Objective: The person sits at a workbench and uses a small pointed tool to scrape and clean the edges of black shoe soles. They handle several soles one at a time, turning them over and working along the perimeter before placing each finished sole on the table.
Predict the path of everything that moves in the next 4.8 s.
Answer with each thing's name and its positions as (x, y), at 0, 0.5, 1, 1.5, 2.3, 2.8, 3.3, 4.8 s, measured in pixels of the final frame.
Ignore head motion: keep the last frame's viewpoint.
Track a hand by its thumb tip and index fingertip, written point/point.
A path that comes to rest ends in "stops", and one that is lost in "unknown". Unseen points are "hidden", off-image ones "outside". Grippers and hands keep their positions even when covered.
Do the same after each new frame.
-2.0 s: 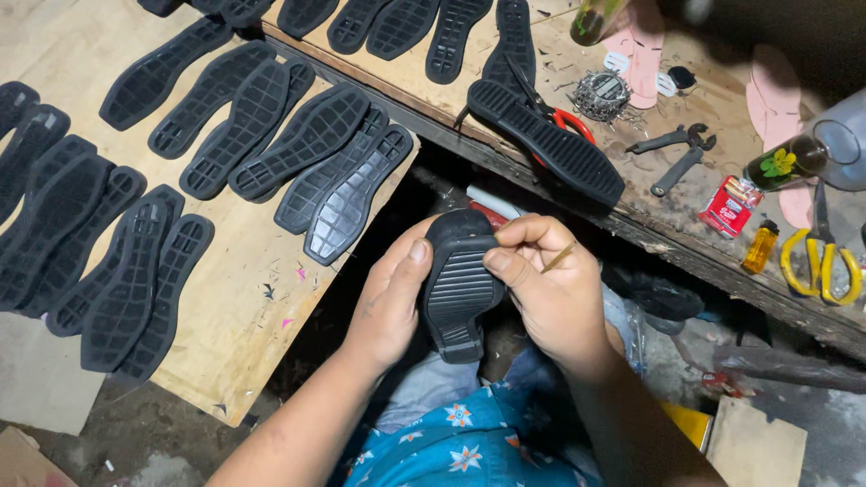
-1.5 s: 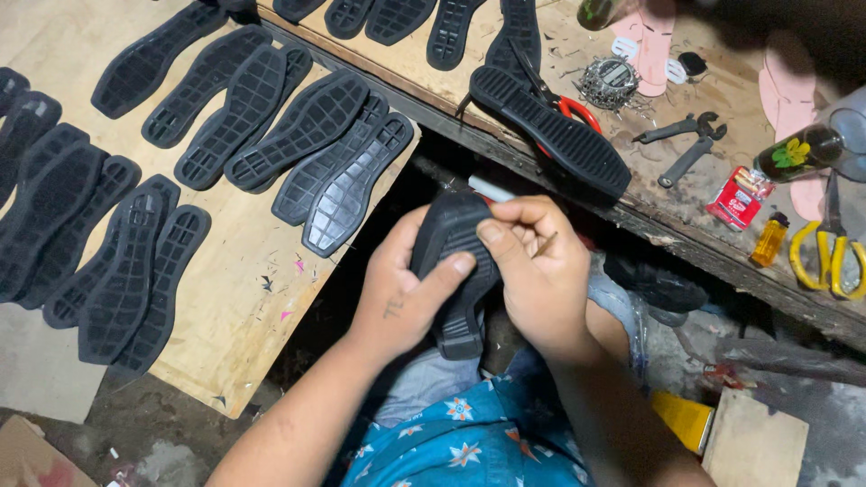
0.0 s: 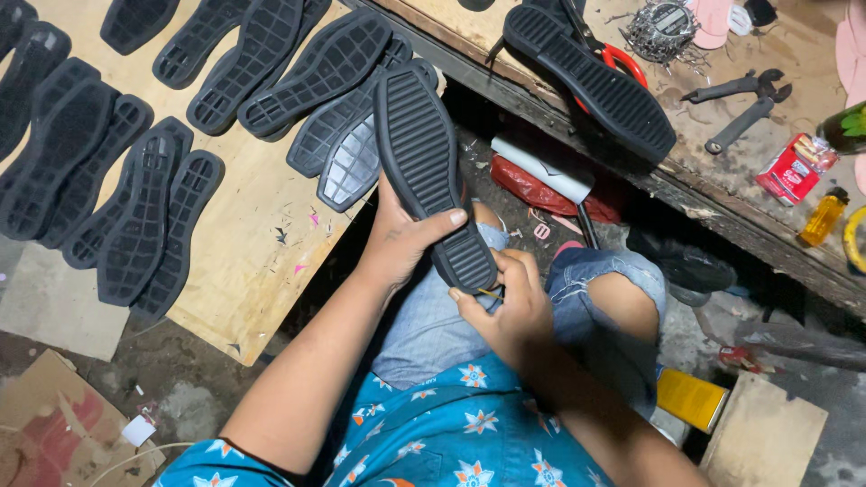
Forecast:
black ribbed shoe sole: (433, 176) (439, 172) (436, 175) (400, 195) (426, 188) (419, 187) (429, 179) (448, 174)
black shoe with pink underside: (457, 183) (462, 176) (450, 191) (437, 206) (459, 199) (454, 201) (458, 192) (409, 159)
thin pointed yellow stick: (490, 291) (494, 293) (496, 289) (467, 329) (486, 265) (468, 256) (520, 283) (505, 285)
left hand: (459, 217)/(416, 141) (464, 203)/(428, 136) (456, 195)/(435, 149) (424, 232)/(423, 184) (450, 236)/(441, 177) (445, 232)/(431, 173) (447, 214)/(431, 158) (466, 195)/(446, 157)
right hand: (457, 294)/(490, 255) (457, 292)/(489, 249) (461, 284)/(484, 246) (443, 311)/(459, 275) (480, 275)/(478, 251) (475, 290)/(471, 264) (512, 284)/(506, 277) (499, 293)/(495, 285)

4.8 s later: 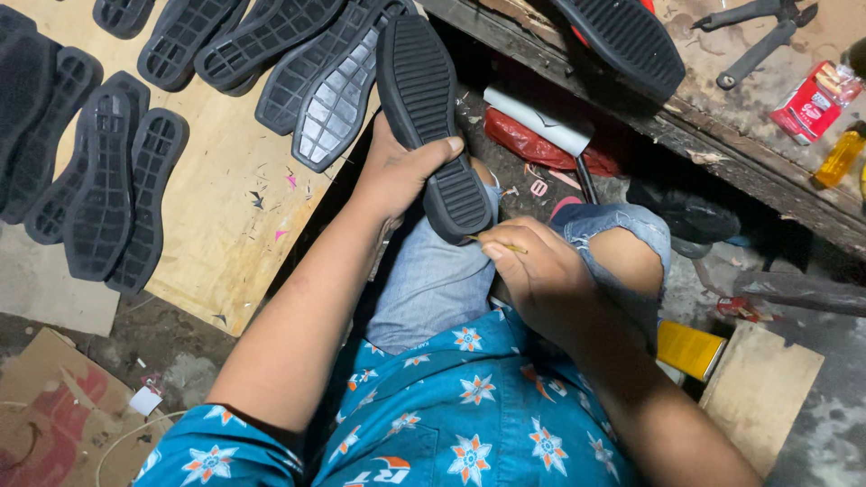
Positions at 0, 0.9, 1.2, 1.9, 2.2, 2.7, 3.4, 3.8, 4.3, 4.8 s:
black ribbed shoe sole: (433, 124) (425, 120) (426, 123) (462, 126) (462, 124) (458, 144) (466, 167) (445, 199) (440, 194) (439, 192)
black shoe with pink underside: (390, 108) (383, 112) (381, 112) (421, 113) (421, 112) (414, 139) (416, 144) (392, 133) stops
thin pointed yellow stick: (498, 243) (468, 231) (503, 239) (483, 209) (474, 199) (530, 201) hidden hidden (490, 238) (507, 233)
left hand: (454, 147)/(431, 105) (464, 157)/(407, 105) (461, 164)/(400, 107) (489, 189)/(409, 112) (475, 180)/(416, 108) (473, 207)/(420, 100) (463, 194)/(428, 117) (451, 168)/(432, 116) (448, 166)/(433, 114) (437, 167)/(429, 113)
right hand: (492, 252)/(487, 244) (459, 243)/(455, 219) (490, 240)/(485, 223) (478, 209)/(474, 205) (466, 207)/(464, 191) (505, 201)/(513, 158) (466, 254)/(503, 174) (454, 270)/(495, 196) (455, 265)/(495, 182) (466, 269)/(492, 179)

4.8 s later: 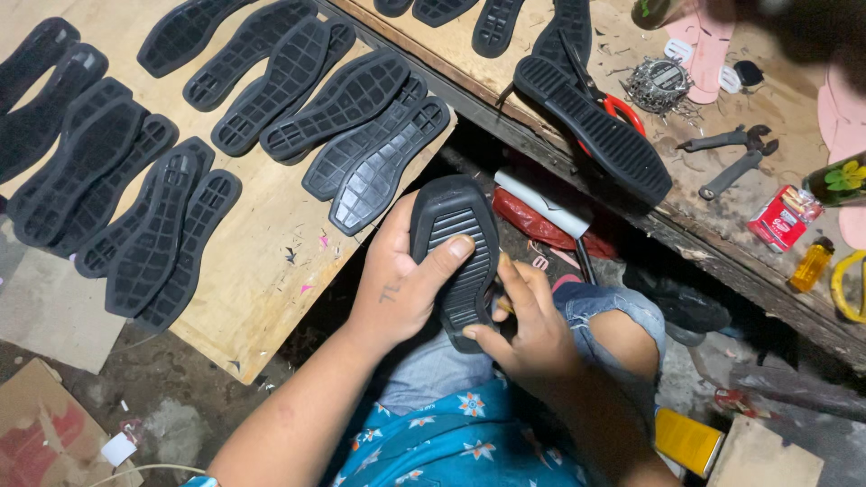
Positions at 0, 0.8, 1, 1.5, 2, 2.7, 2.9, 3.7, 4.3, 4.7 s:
black ribbed shoe sole: (460, 264) (509, 284) (512, 287) (498, 285) (477, 291) (425, 278) (416, 274) (395, 266) (392, 261) (414, 257)
black shoe with pink underside: (428, 210) (500, 247) (502, 247) (494, 242) (477, 237) (445, 245) (445, 249) (439, 260) (440, 260) (456, 263)
thin pointed yellow stick: (518, 305) (572, 297) (579, 301) (574, 285) (548, 280) (483, 315) (475, 308) (453, 297) (451, 303) (507, 290)
left hand: (465, 245)/(460, 201) (520, 303)/(517, 241) (522, 304)/(518, 243) (511, 299)/(503, 240) (487, 296)/(481, 241) (410, 262)/(405, 219) (397, 252)/(392, 216) (367, 240)/(369, 211) (361, 230)/(363, 202) (389, 216)/(385, 187)
right hand: (476, 334)/(505, 256) (583, 312)/(577, 292) (588, 311)/(585, 294) (585, 316)/(587, 299) (563, 317)/(569, 300) (474, 347)/(479, 320) (468, 344)/(475, 315) (451, 343)/(451, 308) (453, 344)/(453, 315) (514, 321)/(516, 303)

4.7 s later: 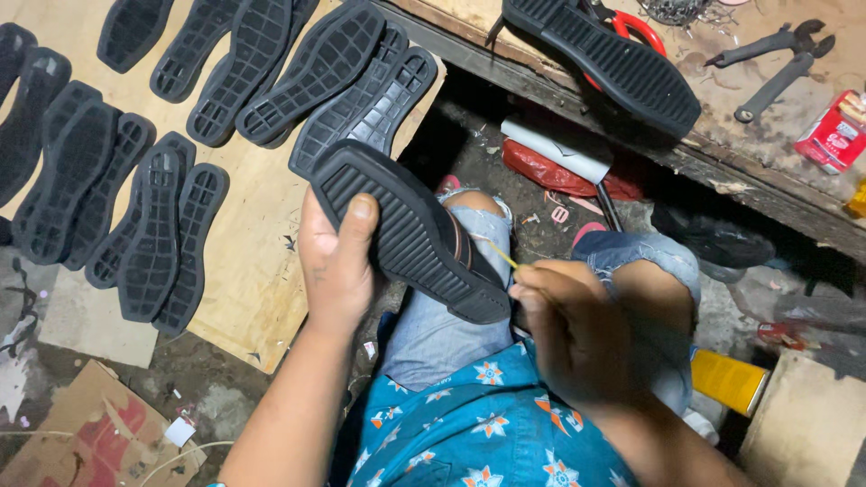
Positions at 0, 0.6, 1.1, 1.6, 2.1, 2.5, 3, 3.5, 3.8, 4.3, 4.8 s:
black ribbed shoe sole: (406, 241) (569, 214) (575, 217) (573, 218) (579, 226) (574, 260) (623, 282) (615, 277) (613, 278) (612, 309) (604, 311)
black shoe with pink underside: (453, 241) (536, 198) (544, 200) (544, 198) (550, 204) (567, 226) (577, 258) (591, 305) (590, 307) (604, 279) (593, 283)
thin pointed yellow stick: (514, 265) (595, 292) (605, 273) (615, 271) (632, 262) (679, 232) hidden hidden hidden hidden hidden
left hand: (370, 199)/(364, 165) (578, 230)/(557, 165) (587, 235)/(576, 175) (584, 238)/(576, 177) (593, 246)/(583, 182) (602, 288)/(570, 201) (563, 338)/(553, 264) (552, 314)/(572, 260) (552, 318)/(569, 264) (582, 326)/(578, 286) (605, 330)/(578, 254)
right hand: (525, 298)/(526, 279) (588, 295)/(593, 275) (603, 283)/(612, 266) (611, 275)/(616, 257) (657, 269)/(652, 260) (613, 252)/(617, 195) (718, 268)/(709, 275) (708, 279)/(698, 298) (706, 281)/(695, 296) (698, 312)/(687, 288) (692, 322)/(702, 298)

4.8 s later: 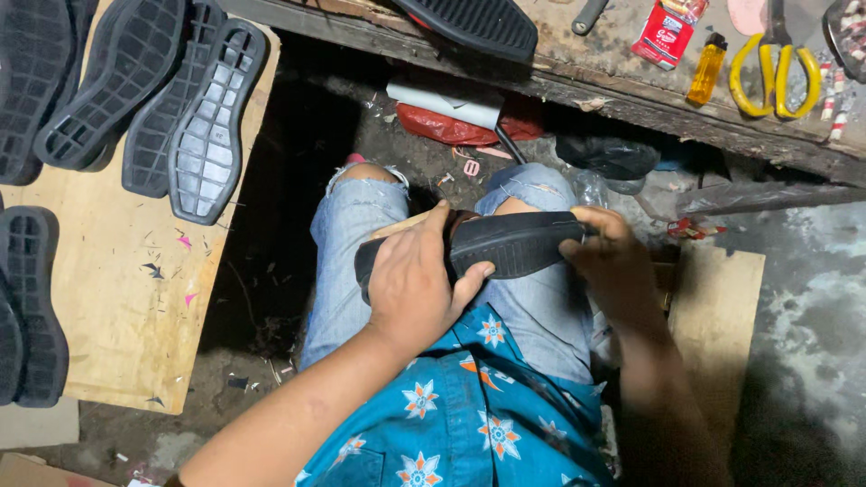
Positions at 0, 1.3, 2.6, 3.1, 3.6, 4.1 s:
black ribbed shoe sole: (490, 252) (493, 247) (500, 245) (510, 244) (507, 248) (518, 275)
black shoe with pink underside: (474, 227) (476, 226) (488, 221) (495, 222) (490, 226) (513, 236)
thin pointed yellow stick: hidden (569, 242) (548, 245) (599, 251) (609, 254) (584, 276)
left hand: (489, 270)/(441, 202) (487, 267)/(456, 212) (493, 264)/(463, 214) (494, 263)/(466, 214) (494, 266)/(466, 214) (493, 282)/(469, 222)
right hand: (574, 240)/(580, 215) (604, 260)/(588, 249) (556, 251)/(546, 243) (646, 240)/(616, 233) (583, 239)/(580, 236) (555, 282)/(560, 265)

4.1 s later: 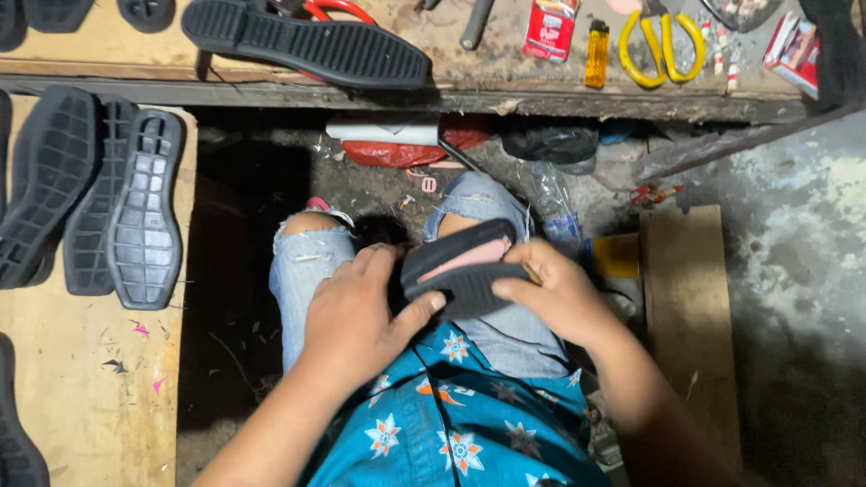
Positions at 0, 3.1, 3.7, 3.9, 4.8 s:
black ribbed shoe sole: (467, 288) (475, 319) stops
thin pointed yellow stick: (532, 273) outside hidden hidden (386, 33)
black ribbed shoe sole: (309, 46) (309, 46) (309, 46) (309, 46) (244, 4)
black shoe with pink underside: hidden (337, 240) (298, 220) (239, 274) (166, 336)
left hand: (434, 304)/(400, 251) (334, 237)/(321, 219) (196, 183)/(237, 147) (199, 243)/(203, 210) (117, 312)/(102, 278)
right hand: (505, 286)/(508, 267) outside (460, 226)/(427, 231) (449, 220)/(433, 222) (355, 17)/outside

